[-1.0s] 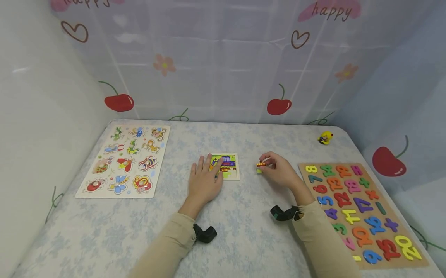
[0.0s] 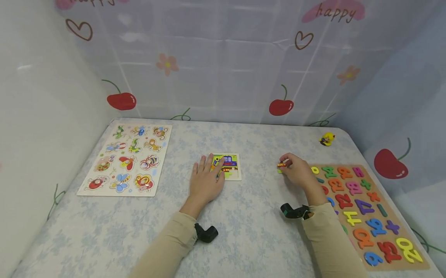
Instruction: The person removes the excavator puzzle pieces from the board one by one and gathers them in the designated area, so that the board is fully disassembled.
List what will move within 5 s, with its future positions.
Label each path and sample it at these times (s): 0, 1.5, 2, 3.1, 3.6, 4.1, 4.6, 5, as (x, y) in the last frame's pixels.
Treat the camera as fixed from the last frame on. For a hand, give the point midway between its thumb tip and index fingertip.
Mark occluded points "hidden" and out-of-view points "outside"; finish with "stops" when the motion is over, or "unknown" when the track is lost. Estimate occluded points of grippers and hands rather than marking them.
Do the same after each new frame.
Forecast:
green puzzle piece with dark red tab: (228, 174) (228, 174) (228, 174) (223, 169) (247, 165) (262, 163) stops
right hand: (282, 165) (242, 168) (230, 172) (229, 169) (250, 164) (265, 162) (266, 163) (262, 161)

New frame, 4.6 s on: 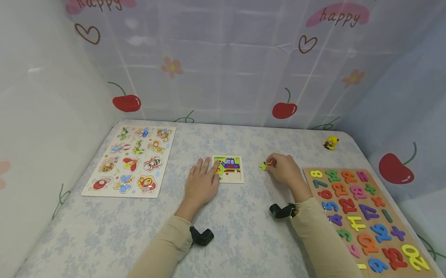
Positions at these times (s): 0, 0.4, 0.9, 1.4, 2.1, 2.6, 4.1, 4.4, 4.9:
green corner puzzle piece with blue patch: hidden hidden (218, 175) (218, 175) (218, 175) (219, 174) (234, 165) (248, 161) (251, 162)
right hand: (268, 165) (265, 164) (253, 164) (236, 169) (221, 174) (220, 174) (235, 165) (250, 161) (253, 161)

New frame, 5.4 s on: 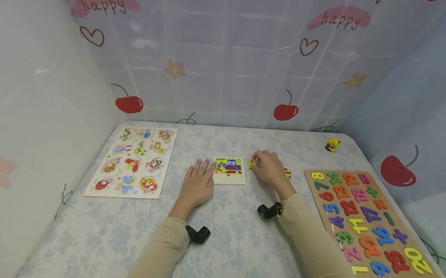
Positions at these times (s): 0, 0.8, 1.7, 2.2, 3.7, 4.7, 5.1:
right hand: (254, 163) (240, 168) (239, 169) (241, 169) (241, 170) (241, 172) (238, 166)

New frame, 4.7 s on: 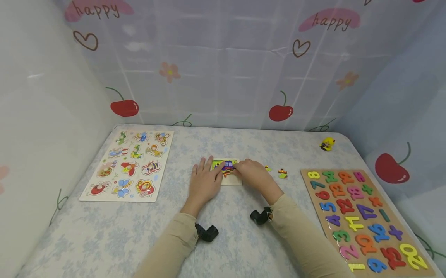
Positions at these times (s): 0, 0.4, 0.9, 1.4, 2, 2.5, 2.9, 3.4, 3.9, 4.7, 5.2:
purple and red striped puzzle piece: (234, 168) (235, 167) (236, 166) (237, 165) (250, 158) (280, 153) (280, 155) stops
right hand: (237, 173) (235, 167) (235, 166) (234, 165) (253, 158) (282, 153) (283, 155) (285, 156) (285, 155) (247, 159) (228, 168)

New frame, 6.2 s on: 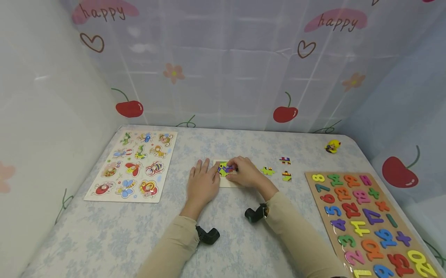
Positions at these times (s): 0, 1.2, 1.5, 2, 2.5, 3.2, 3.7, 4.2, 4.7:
purple, green and red puzzle piece: (229, 170) (267, 153) (269, 154) stops
right hand: (229, 171) (266, 153) (269, 154) (270, 154) (258, 154) (235, 164) (225, 170) (224, 171) (225, 174)

